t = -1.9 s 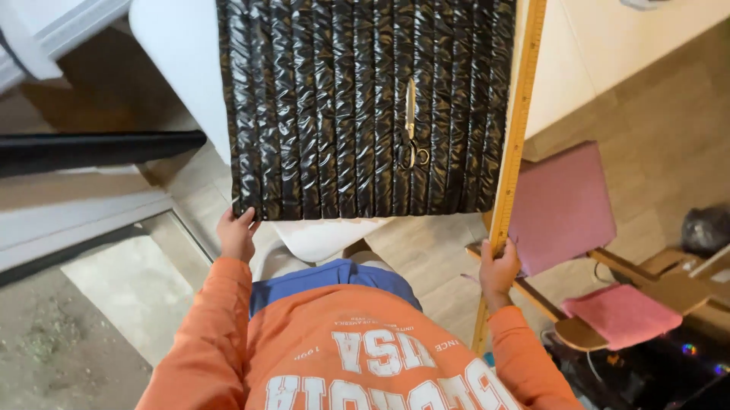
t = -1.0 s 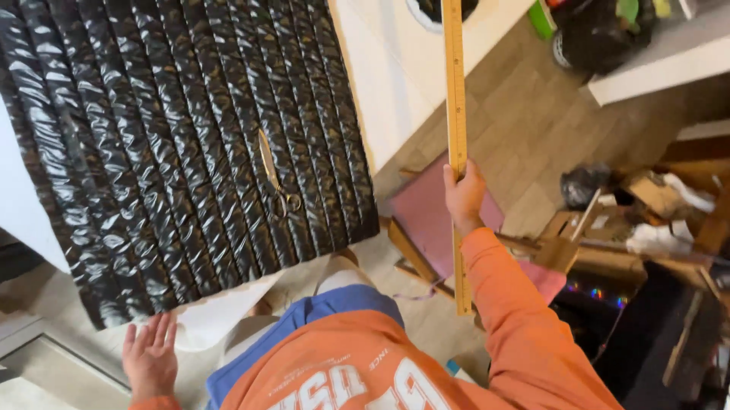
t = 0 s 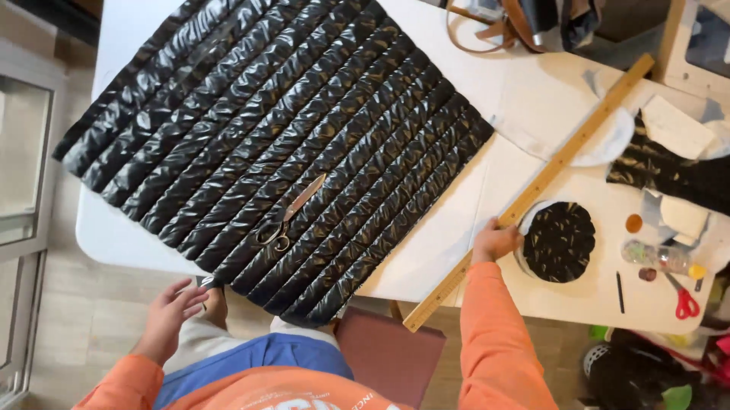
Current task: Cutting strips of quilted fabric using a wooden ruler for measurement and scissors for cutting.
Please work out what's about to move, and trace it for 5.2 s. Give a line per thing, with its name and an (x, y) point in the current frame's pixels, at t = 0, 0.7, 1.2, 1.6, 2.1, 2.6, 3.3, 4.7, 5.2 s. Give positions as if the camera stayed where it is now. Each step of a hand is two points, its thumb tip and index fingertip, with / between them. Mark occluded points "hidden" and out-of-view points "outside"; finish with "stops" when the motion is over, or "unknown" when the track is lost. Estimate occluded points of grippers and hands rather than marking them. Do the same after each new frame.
long wooden ruler: (545, 177) (539, 201) stops
shiny black quilted fabric panel: (279, 154) (269, 167) (274, 166) (269, 161) (273, 152) (287, 143) (263, 133) (284, 149) (283, 155)
large metal tailor's scissors: (289, 214) (289, 214) (289, 214) (289, 214) (289, 214) (289, 214) (289, 214) (289, 214) (207, 199)
left hand: (195, 284)/(193, 279) (241, 286)/(236, 284) (120, 190)/(120, 190) (119, 190)/(120, 190) (117, 196)/(115, 194) (122, 203)/(111, 196) (135, 47)/(128, 37) (143, 56)/(134, 47) (144, 56)/(134, 48)
right hand: (499, 218)/(506, 224) (436, 169)/(466, 164) (340, 309)/(354, 323) (334, 309)/(351, 324) (350, 274)/(375, 267) (341, 228)/(373, 208) (306, 119)/(329, 90) (308, 119)/(330, 99) (226, 200)/(224, 179)

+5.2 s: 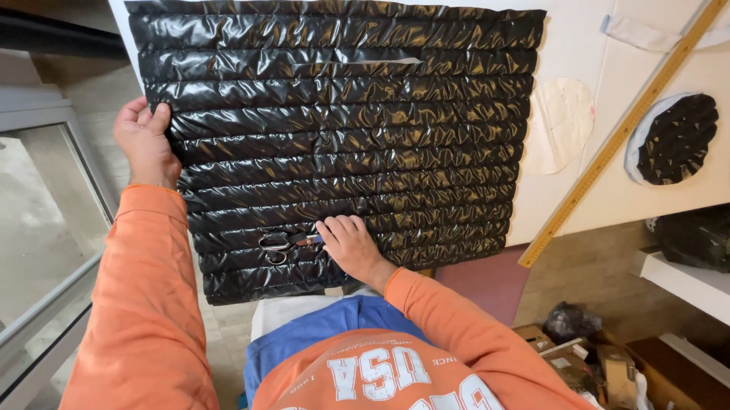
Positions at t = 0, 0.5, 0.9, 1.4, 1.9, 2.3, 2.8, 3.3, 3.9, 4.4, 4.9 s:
shiny black quilted fabric panel: (342, 154) (349, 155) (349, 155) (349, 155) (349, 155) (349, 155) (364, 165) (372, 172) (373, 158) (375, 166) (388, 156)
large metal tailor's scissors: (302, 241) (319, 254) (312, 291) (185, 316) (248, 306) (263, 257) (253, 254) (279, 184) (297, 134) (311, 119) (325, 100)
left hand: (166, 105)/(149, 99) (198, 192)/(173, 174) (306, 332)/(303, 291) (193, 348)/(207, 340) (245, 330)/(269, 311) (257, 153)/(285, 103) (226, 145)/(253, 98) (307, 55)/(321, 2) (384, 22)/(391, 19) (385, 35)/(405, 21) (395, 36)/(414, 16)
right hand: (325, 240)/(318, 222) (336, 264)/(338, 254) (320, 304)/(322, 293) (229, 385)/(231, 377) (210, 356)/(233, 333) (210, 276)/(240, 259) (191, 265)/(231, 257) (236, 182)/(259, 189) (275, 124)/(280, 128) (293, 110)/(302, 107) (312, 88)/(316, 94)

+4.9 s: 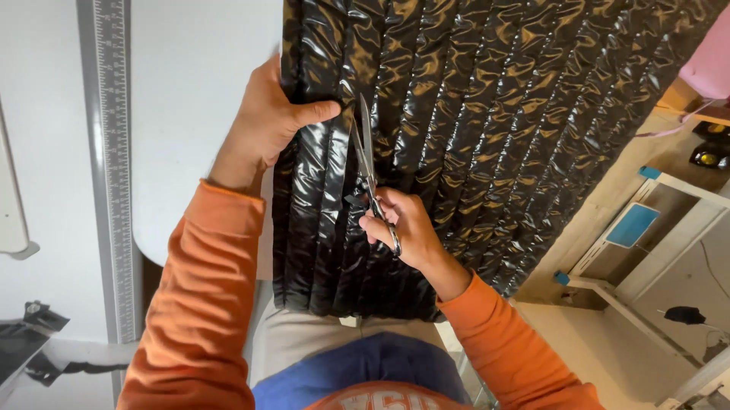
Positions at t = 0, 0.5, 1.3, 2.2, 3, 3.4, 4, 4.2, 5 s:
shiny black quilted fabric panel: (462, 125) (443, 129) (442, 125) (441, 125) (444, 143) (439, 141) stops
large metal tailor's scissors: (371, 184) (371, 143) (376, 143) (379, 148) (342, 168) (341, 151) stops
left hand: (345, 110)/(327, 56) (346, 108)/(329, 71) (344, 112)/(330, 70) (346, 112)/(330, 71) (342, 113)/(339, 88) (340, 113)/(338, 93) (339, 113)/(339, 95) (340, 114)/(340, 92) (340, 117)/(337, 106)
right hand: (360, 219)/(367, 216) (365, 181)/(362, 168) (370, 180)/(371, 167) (374, 179)/(378, 169) (324, 189)/(319, 190) (323, 169)/(316, 175) (319, 167)/(312, 172) stops

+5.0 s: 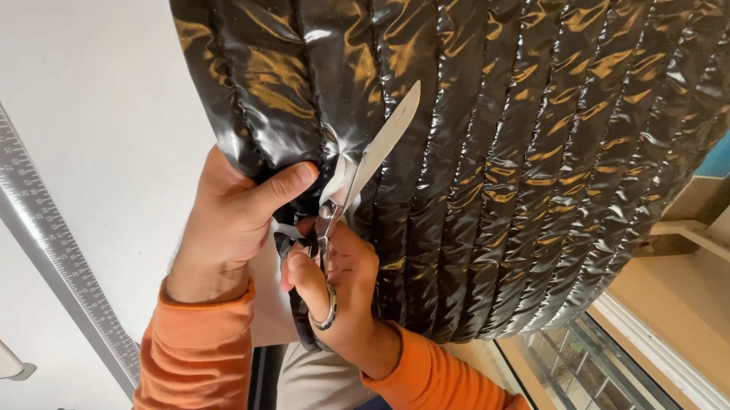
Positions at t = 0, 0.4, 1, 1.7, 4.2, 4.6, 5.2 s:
shiny black quilted fabric panel: (468, 150) (466, 155) (467, 157) (468, 155) hidden hidden (452, 179)
large metal tailor's scissors: (327, 211) (328, 212) (327, 211) (330, 202) (529, 357) (623, 306) (632, 303)
right hand: (296, 253)/(297, 245) (300, 259)/(297, 248) (298, 257)/(295, 248) (298, 249)/(293, 239) (536, 350)/(549, 338) (586, 309)/(607, 297) (602, 308)/(617, 298)

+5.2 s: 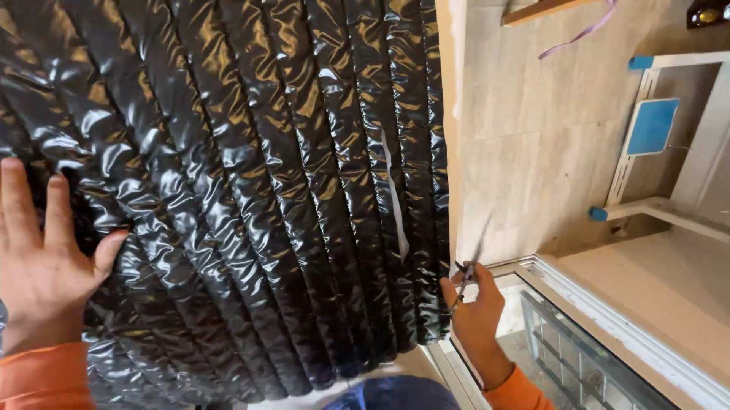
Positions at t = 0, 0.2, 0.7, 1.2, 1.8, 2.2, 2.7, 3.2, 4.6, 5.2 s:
shiny black quilted fabric panel: (222, 188) (219, 168) (228, 167) (230, 161) (234, 154) (240, 156) (247, 160) (249, 164) (257, 164) (250, 165)
large metal tailor's scissors: (469, 271) (463, 239) (443, 214) (411, 220) (385, 147) (387, 139) (387, 140) (401, 140) (406, 145) (400, 138)
left hand: (128, 235)/(65, 184) (273, 200)/(261, 197) (387, 162)/(359, 160) (361, 170)/(354, 179) (362, 170)/(357, 156) (355, 170)/(357, 159) (356, 169)/(358, 159) (359, 166)/(367, 153) (364, 156)/(363, 161) (364, 155)/(364, 161)
right hand: (444, 281)/(458, 269) (440, 260)/(446, 245) (420, 243)/(424, 232) (408, 258)/(413, 251) (381, 185)/(391, 190) (382, 180)/(389, 183) (383, 179)/(384, 175) (408, 175)/(408, 168) (419, 175)/(423, 165) (418, 169)/(414, 155)

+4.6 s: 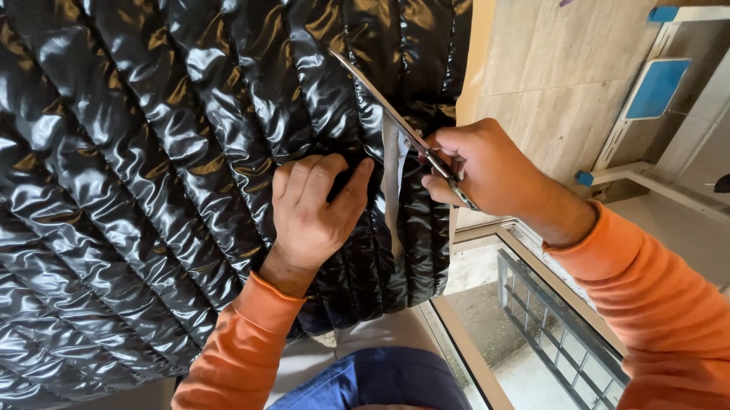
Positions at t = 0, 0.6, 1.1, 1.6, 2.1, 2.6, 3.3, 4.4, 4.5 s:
shiny black quilted fabric panel: (228, 171) (221, 171) (224, 172) (225, 170) (206, 154) stops
large metal tailor's scissors: (415, 140) (408, 132) (410, 128) (410, 134) (374, 176) (368, 159) (358, 158) (358, 162) (361, 175)
left hand: (365, 161)/(364, 170) (365, 161)/(365, 171) (364, 162)/(364, 170) (362, 165)/(365, 170) (340, 126)/(346, 93) (329, 76)/(340, 14) (324, 67)/(335, 16) stops
right hand: (428, 178)/(434, 166) (428, 172)/(424, 154) (429, 166)/(443, 159) (425, 179)/(431, 166) (355, 213)/(352, 216) (345, 194)/(344, 192) (325, 190)/(329, 193) (329, 192)/(330, 189) (332, 209)/(334, 204)

